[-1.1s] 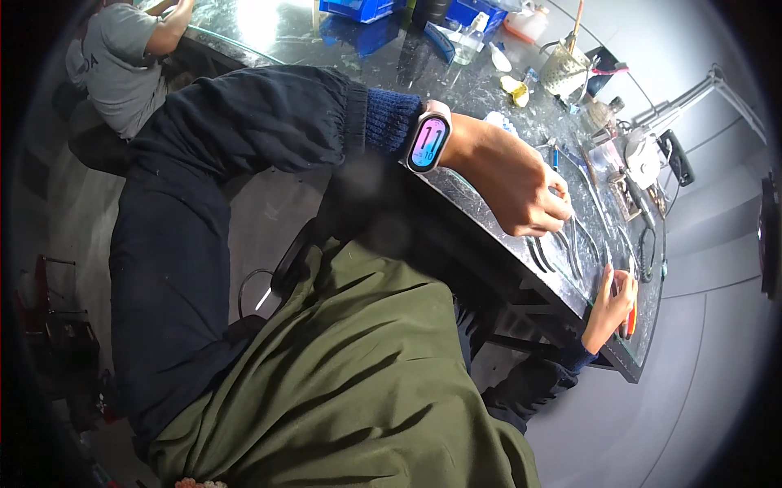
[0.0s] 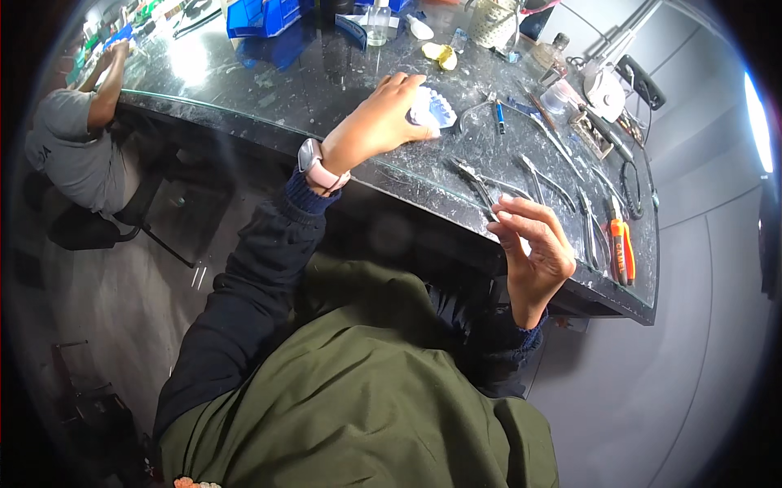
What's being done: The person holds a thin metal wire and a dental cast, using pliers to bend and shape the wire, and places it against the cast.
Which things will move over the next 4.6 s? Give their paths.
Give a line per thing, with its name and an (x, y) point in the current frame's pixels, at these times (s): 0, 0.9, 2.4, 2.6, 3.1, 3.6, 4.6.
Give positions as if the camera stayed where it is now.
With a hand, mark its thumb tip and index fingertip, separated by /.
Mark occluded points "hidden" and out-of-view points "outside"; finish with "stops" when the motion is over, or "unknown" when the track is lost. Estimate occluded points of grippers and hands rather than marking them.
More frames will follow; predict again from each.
light blue dental cast: (431, 110) (445, 217) (454, 251) (455, 254) (460, 257) (450, 248) (453, 250)
small bent metal wire: hidden hidden hidden hidden (450, 238) (436, 231) (450, 230)
left hand: (434, 134)/(420, 70) (388, 197)/(436, 179) (416, 221)/(479, 231) (424, 224)/(471, 222) (433, 232)/(478, 223) (419, 235)/(457, 196) (437, 243)/(468, 201)
right hand: (494, 216)/(502, 210) (424, 260)/(458, 241) (455, 235)/(524, 142) (453, 243)/(519, 138) (477, 254)/(547, 138) (464, 288)/(580, 180) (448, 292)/(593, 177)

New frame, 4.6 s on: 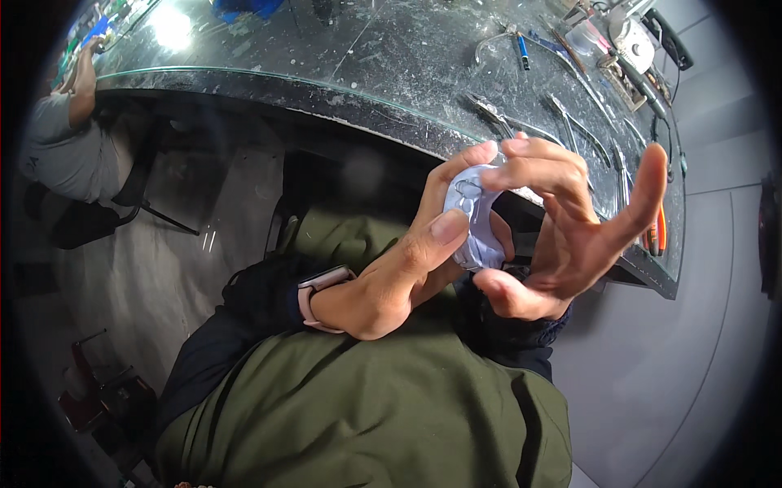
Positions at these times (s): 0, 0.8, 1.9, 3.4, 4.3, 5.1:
light blue dental cast: (474, 220) (478, 237) (484, 258) (480, 244) (448, 305) (455, 322)
small bent metal wire: (468, 189) (475, 209) hidden (475, 210) hidden hidden
left hand: (450, 208)/(490, 147) (453, 240)/(500, 191) (451, 269)/(501, 179) (422, 246)/(503, 161) (412, 329)/(517, 196) (391, 322)/(510, 205)
right hand: (466, 273)/(659, 133) (449, 259)/(667, 148) (490, 253)/(672, 128) (490, 241)/(537, 213) (542, 364)/(576, 358) (476, 351)/(630, 382)

